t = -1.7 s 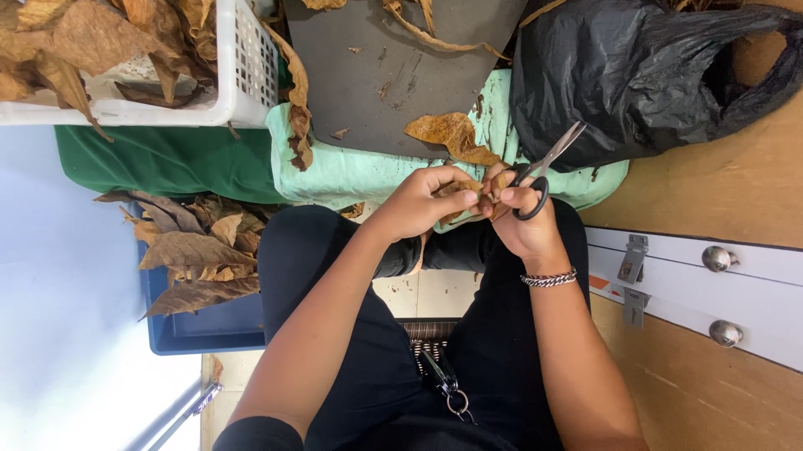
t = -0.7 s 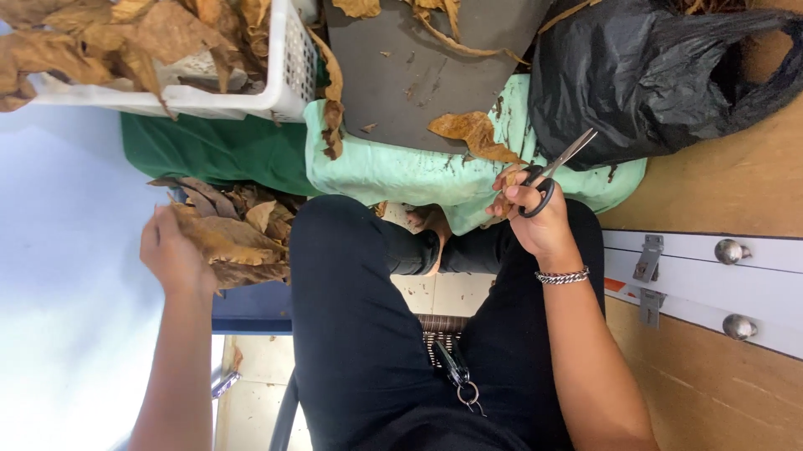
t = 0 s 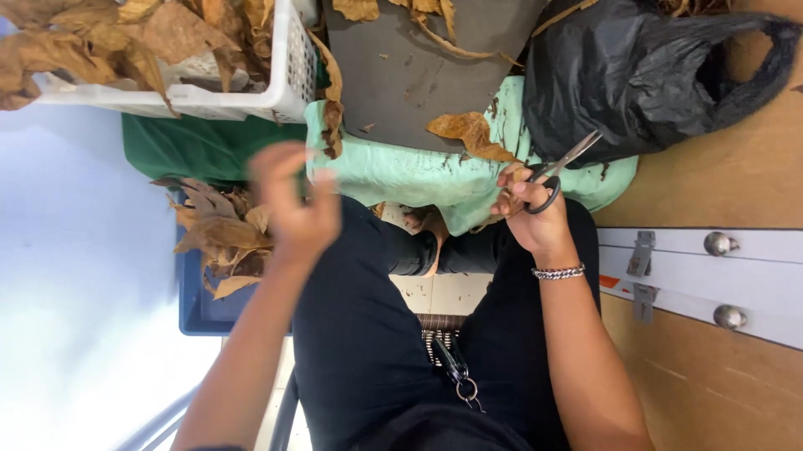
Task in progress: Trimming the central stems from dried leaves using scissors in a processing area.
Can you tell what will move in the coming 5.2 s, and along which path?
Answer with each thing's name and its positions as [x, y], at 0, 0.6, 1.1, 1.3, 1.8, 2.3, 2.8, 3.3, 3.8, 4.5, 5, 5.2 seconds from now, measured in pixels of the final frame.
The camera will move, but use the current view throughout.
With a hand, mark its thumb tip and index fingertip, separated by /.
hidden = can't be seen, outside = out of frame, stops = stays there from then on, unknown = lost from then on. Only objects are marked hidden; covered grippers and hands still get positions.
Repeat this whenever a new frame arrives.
black-handled scissors: [556, 170] [732, 137] [781, 74] outside [435, 243] [445, 234] [463, 245] [434, 281] [474, 242] [523, 188] [505, 195] [516, 188]
curled dried leaf half: [468, 133] [461, 128] [218, 198] [229, 234] [229, 234] [229, 234] hidden hidden hidden hidden hidden hidden
thin cut leaf stem: [499, 213] [585, 158] hidden hidden hidden hidden hidden hidden hidden hidden hidden hidden
broad oval dried leaf: hidden hidden hidden hidden hidden outside outside outside [473, 50] [487, 208] [471, 165] [482, 144]
left hand: [327, 169]/[314, 153] [444, 127]/[442, 122] [209, 213]/[210, 217] [190, 234]/[183, 241] [438, 256]/[430, 224] [442, 202]/[442, 205] outside outside [388, 105]/[386, 98] [455, 169]/[452, 170] [467, 113]/[456, 82] [440, 156]/[435, 148]
right hand: [514, 184]/[516, 192] [649, 104]/[641, 125] unknown

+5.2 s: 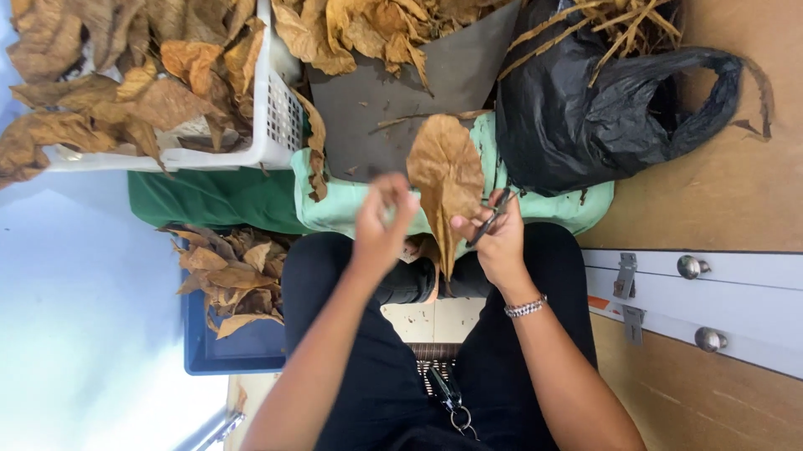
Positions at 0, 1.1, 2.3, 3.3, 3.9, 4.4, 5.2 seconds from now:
black-handled scissors: [492, 215] [491, 205] [447, 248] [537, 186] [693, 61] [474, 249] [456, 234]
broad oval dried leaf: [445, 182] [454, 135] [330, 140] [424, 78] outside [388, 114] [406, 113]
left hand: [409, 194]/[407, 185] [444, 209]/[441, 211] [431, 198]/[428, 198] [528, 146]/[513, 167] [640, 34]/[580, 73] [455, 186]/[436, 193] [433, 200]/[434, 200]
right hand: [459, 218]/[491, 203] [451, 208]/[488, 191] [425, 270]/[439, 263] [501, 194]/[499, 229] [672, 54]/[617, 128] [450, 256]/[456, 249] [435, 245]/[449, 255]

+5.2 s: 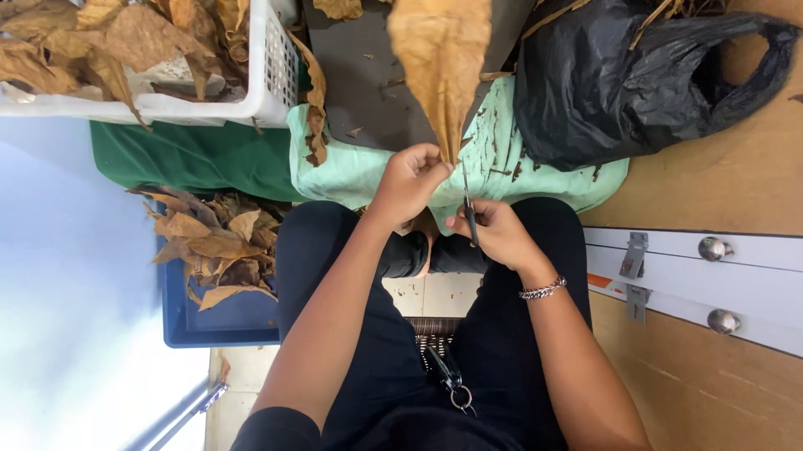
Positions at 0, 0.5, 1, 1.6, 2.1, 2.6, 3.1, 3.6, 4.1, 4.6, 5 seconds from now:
broad oval dried leaf: [440, 60] [440, 63] [438, 62] [453, 67] [447, 67] [445, 67] [449, 69] [463, 70] [469, 64] [457, 70] [451, 74]
left hand: [448, 168]/[448, 168] [457, 164]/[458, 159] [459, 165]/[456, 158] [463, 171]/[461, 165] [462, 171]/[461, 169] [458, 167]/[457, 173] [459, 177]/[459, 178] [462, 181]/[464, 182] [464, 186]/[464, 185] [465, 166]/[457, 167] [459, 164]/[453, 176]
right hand: [446, 217]/[459, 228] [442, 226]/[456, 231] [444, 216]/[458, 224] [449, 212]/[466, 233] [451, 209]/[469, 234] [449, 216]/[466, 235] [451, 214]/[471, 234] stops

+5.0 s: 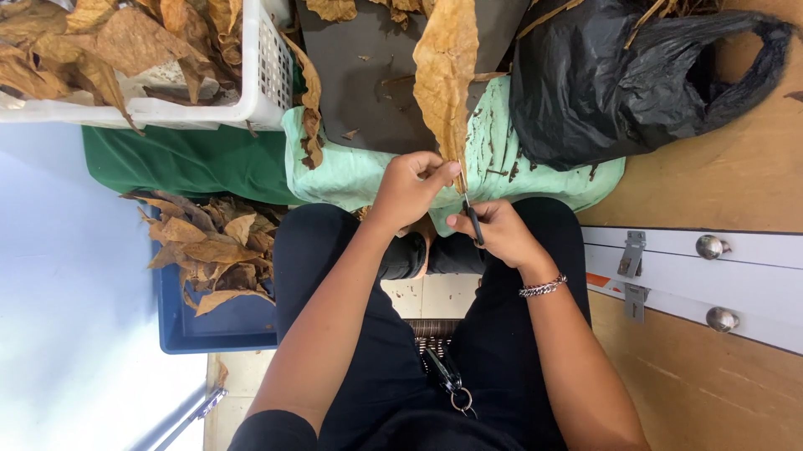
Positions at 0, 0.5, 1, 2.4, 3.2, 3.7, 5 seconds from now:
broad oval dried leaf: [447, 75] [455, 87] [458, 94] [447, 101] [458, 119] [464, 119] [473, 133]
left hand: [455, 166]/[450, 178] [458, 177]/[454, 189] [461, 186]/[455, 200] [464, 161]/[437, 186] [463, 175]/[432, 195] [466, 177]/[433, 198] [471, 171]/[461, 190]

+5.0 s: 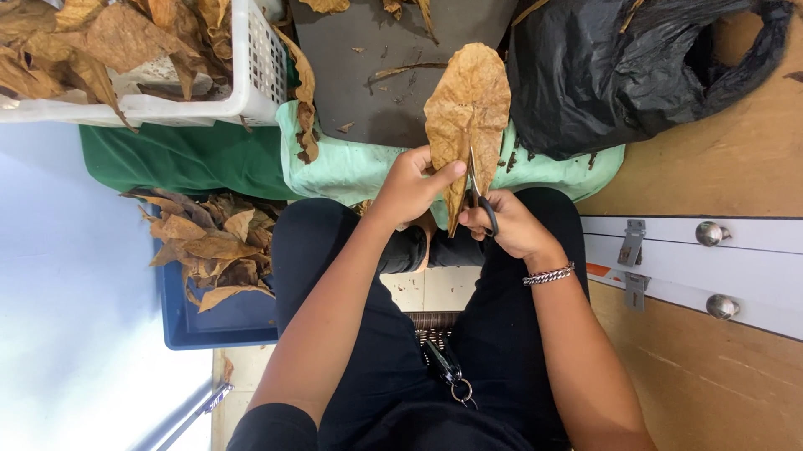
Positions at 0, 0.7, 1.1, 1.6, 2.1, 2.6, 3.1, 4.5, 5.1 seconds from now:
broad oval dried leaf: [467, 121] [471, 121] [472, 123] [471, 127] [465, 131] [463, 136] [450, 140] [456, 151] [456, 157]
left hand: [465, 161]/[456, 180] [472, 165]/[460, 182] [473, 165]/[454, 187] [469, 169]/[459, 187] [464, 157]/[460, 154] [464, 165]/[463, 148] [449, 146]/[445, 155] [452, 141]/[449, 143] [453, 136]/[450, 152]
right hand: [454, 216]/[474, 224] [459, 203]/[475, 220] [460, 201]/[474, 217] [460, 199]/[476, 218] [457, 204]/[473, 220] [455, 205]/[473, 220] [447, 212]/[470, 224] [448, 203]/[462, 215] [448, 203]/[461, 220]

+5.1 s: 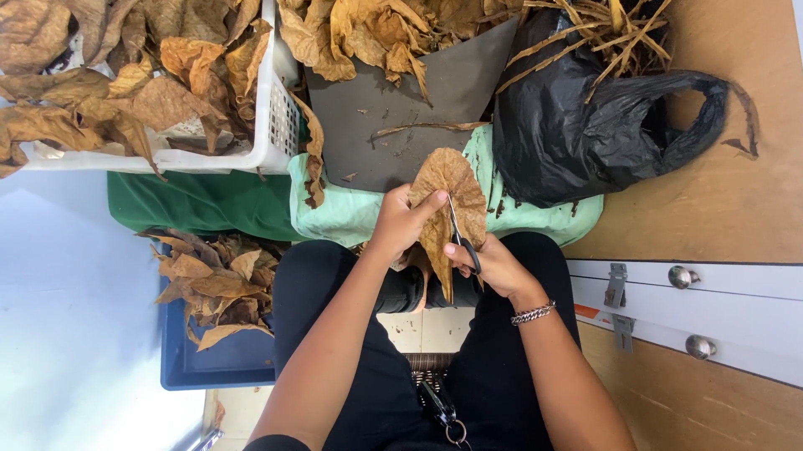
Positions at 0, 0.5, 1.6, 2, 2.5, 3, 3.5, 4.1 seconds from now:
left hand: [445, 187]/[442, 200] [453, 186]/[444, 204] [451, 190]/[440, 212] [449, 197]/[443, 200] [452, 200]/[449, 209] [453, 202]/[449, 213] [443, 194]/[440, 205] [448, 199]/[446, 211]

